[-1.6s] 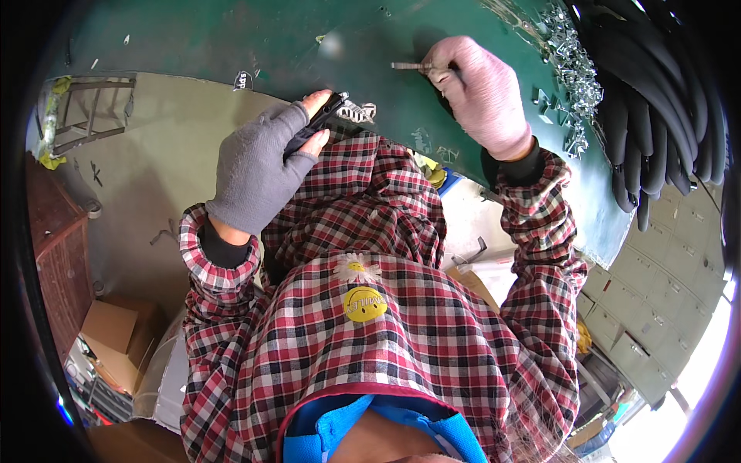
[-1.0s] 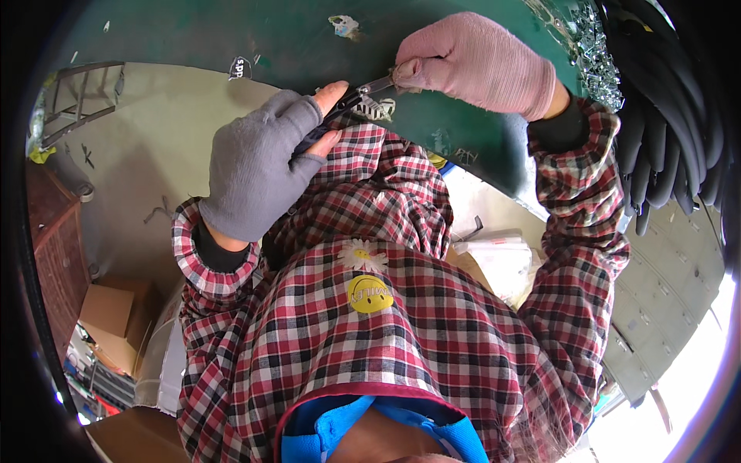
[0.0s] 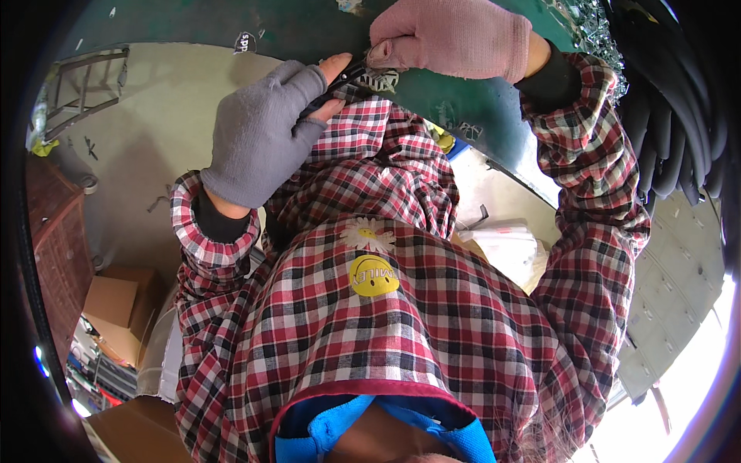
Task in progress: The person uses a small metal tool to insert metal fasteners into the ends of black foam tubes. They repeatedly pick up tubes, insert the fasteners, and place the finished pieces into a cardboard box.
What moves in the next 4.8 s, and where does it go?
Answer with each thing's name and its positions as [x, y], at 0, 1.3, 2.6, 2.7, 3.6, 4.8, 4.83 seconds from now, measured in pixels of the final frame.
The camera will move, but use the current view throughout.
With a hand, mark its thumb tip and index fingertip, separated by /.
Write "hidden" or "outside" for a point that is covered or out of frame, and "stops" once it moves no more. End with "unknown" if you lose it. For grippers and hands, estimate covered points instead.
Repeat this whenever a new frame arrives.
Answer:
slim metal insertion tool: [366, 64] [474, 1] stops
curved black foam tube: [324, 97] [270, 208] [248, 136] [243, 137] [249, 126] [271, 90] [274, 88]
small metal fastener: hidden hidden [531, 65] [442, 116] hidden [387, 98] [386, 99]
left hand: [335, 104]/[349, 55] [152, 193]/[141, 186] [362, 140]/[338, 98] [366, 136]/[340, 94] [357, 121]/[336, 87] [359, 139]/[352, 116] [361, 138]/[353, 115]
right hand: [378, 59]/[389, 55] [317, 184]/[271, 151] [529, 54]/[524, 49] [432, 112]/[427, 102] [389, 105]/[344, 97] [415, 94]/[378, 74] [414, 94]/[376, 75]

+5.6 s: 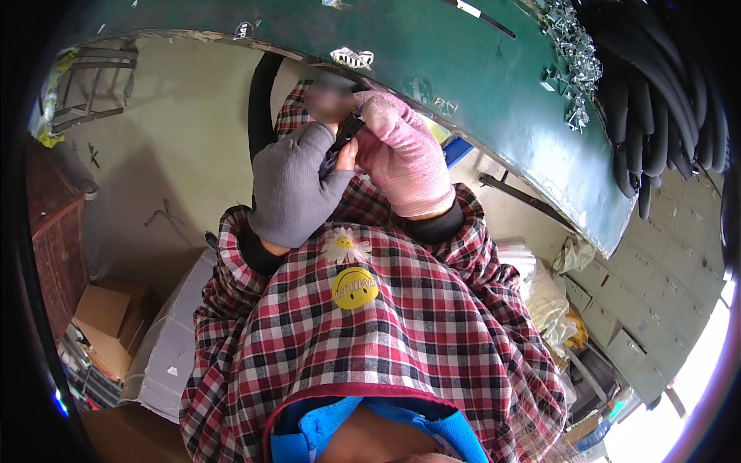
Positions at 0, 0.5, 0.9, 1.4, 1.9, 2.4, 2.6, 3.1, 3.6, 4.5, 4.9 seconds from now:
slim metal insertion tool: [467, 8] [467, 8] [451, 3] [447, 40] [405, 68] [401, 77] [393, 77] [383, 73] [378, 66] outside outside
curved black foam tube: [261, 104] [278, 89] [276, 72] [321, 92] [277, 83] [265, 96] [264, 89] [275, 81] [321, 100] [219, 210] [173, 351]
small metal fastener: [360, 111] [359, 83] [358, 65] [358, 67] [363, 84] [365, 99] [369, 95] hidden hidden hidden hidden
left hand: [346, 144]/[337, 123] [350, 131]/[344, 106] [350, 85]/[347, 46] [340, 91]/[348, 50] [335, 106]/[350, 66] [333, 120]/[352, 78] [336, 117]/[354, 77] [336, 107]/[353, 72] [336, 99]/[349, 63] [169, 191]/[182, 149] unknown
right hand: [382, 110]/[348, 104] [390, 98]/[348, 84] [459, 9]/[462, 1] [459, 59]/[452, 47] [414, 76]/[411, 66] [413, 79]/[419, 77] [404, 77]/[416, 74] [397, 70]/[407, 69] [391, 63]/[398, 62] outside/[475, 0] [320, 234]/[312, 62]

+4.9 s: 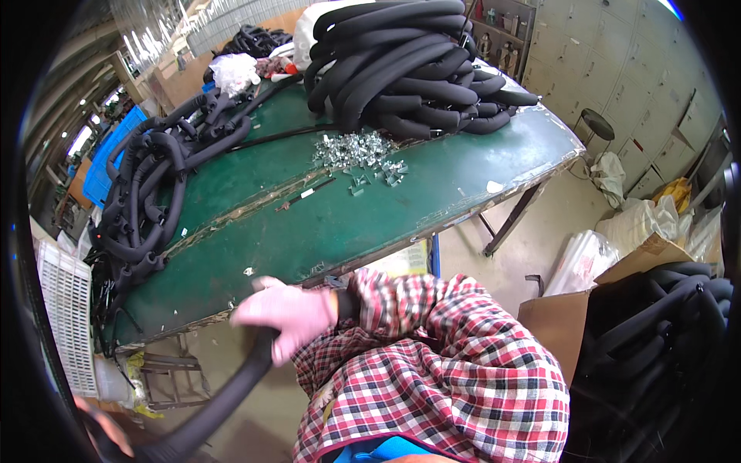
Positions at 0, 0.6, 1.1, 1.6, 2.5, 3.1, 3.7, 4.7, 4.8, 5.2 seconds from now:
curved black foam tube: [237, 388] [341, 30] [383, 34] [382, 41] [374, 20] outside hidden hidden hidden hidden
bundle of black foam tubes: hidden hidden [332, 17] [332, 17] [380, 8] outside outside outside outside outside
left hand: [127, 371]/[129, 349] [187, 167]/[207, 162] [228, 180]/[240, 178] [307, 156]/[319, 154] [380, 43]/[387, 46] outside outside outside outside outside
right hand: [281, 350]/[241, 309] [396, 29]/[381, 14] [427, 32]/[415, 20] [423, 43]/[415, 36] [398, 15]/[394, 24] outside unknown

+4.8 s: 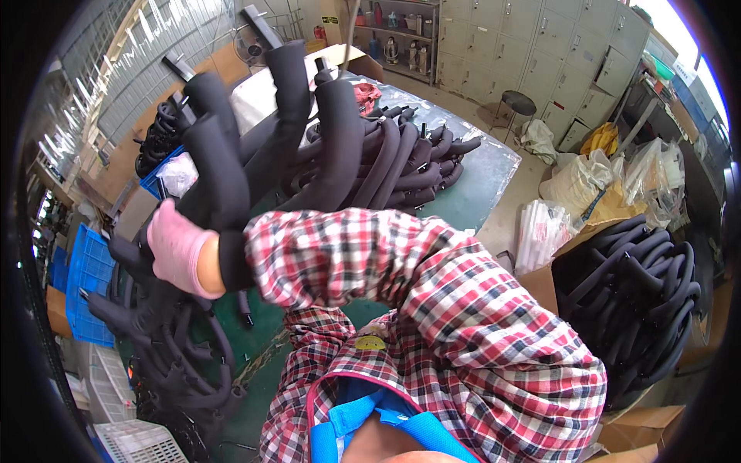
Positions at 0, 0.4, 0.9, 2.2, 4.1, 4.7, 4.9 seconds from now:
bundle of black foam tubes: [237, 185] [202, 184] [373, 252] [528, 225] [661, 277] [594, 299] [594, 299]
left hand: [185, 158]/[174, 131] [233, 172]/[221, 145] [352, 221]/[342, 195] [501, 290]/[517, 238] [650, 303]/[656, 298] [533, 306]/[548, 292] [395, 262]/[398, 254]
right hand: [188, 271]/[174, 257] [170, 252]/[167, 232] [316, 286]/[323, 263] [508, 309]/[550, 252] [640, 366]/[640, 360] [631, 362]/[634, 362] [637, 398]/[640, 399]

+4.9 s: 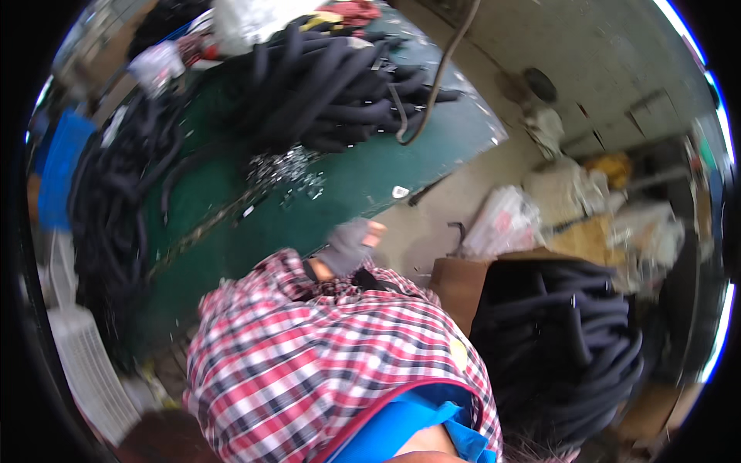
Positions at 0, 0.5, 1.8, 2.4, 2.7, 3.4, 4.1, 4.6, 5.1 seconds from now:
bundle of black foam tubes: [579, 376] [607, 415] [584, 366] stops
bundle of black foam tubes: [303, 87] [303, 87] [303, 87] [283, 108] [274, 96] [153, 149] [208, 195] [144, 213] [176, 208]
left hand: [375, 238]/[379, 228] [450, 244]/[474, 234] [547, 356]/[568, 349] [263, 133]/[242, 107] [272, 112]/[271, 102] [146, 170]/[135, 169] [208, 208]/[212, 208] [171, 254]/[180, 240] [215, 286]/[183, 245]
right hand: [591, 393]/[593, 392] [570, 426]/[572, 430] [574, 441]/[572, 433] [280, 140]/[295, 137] [269, 124]/[271, 117] [175, 155]/[179, 148] [221, 170]/[232, 169] [181, 221]/[181, 210] [207, 314]/[207, 233]

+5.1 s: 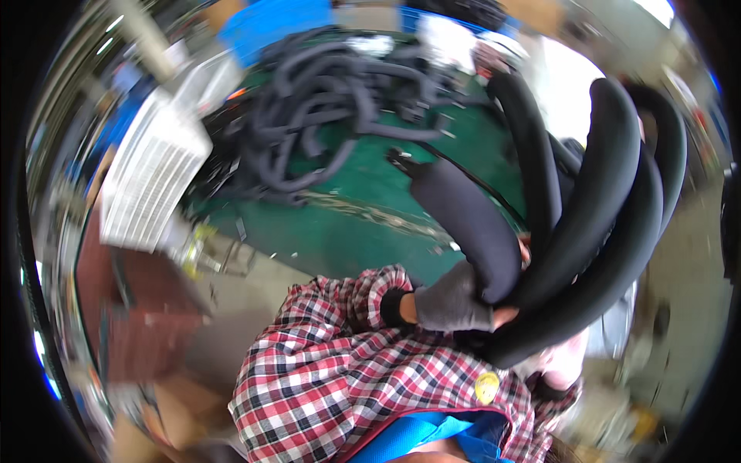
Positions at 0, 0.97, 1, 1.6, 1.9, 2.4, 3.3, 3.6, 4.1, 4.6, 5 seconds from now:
bundle of black foam tubes: [567, 237] hidden hidden hidden hidden outside outside outside hidden hidden hidden
curved black foam tube: hidden hidden hidden hidden hidden hidden hidden hidden [545, 167] [545, 167] [559, 181]

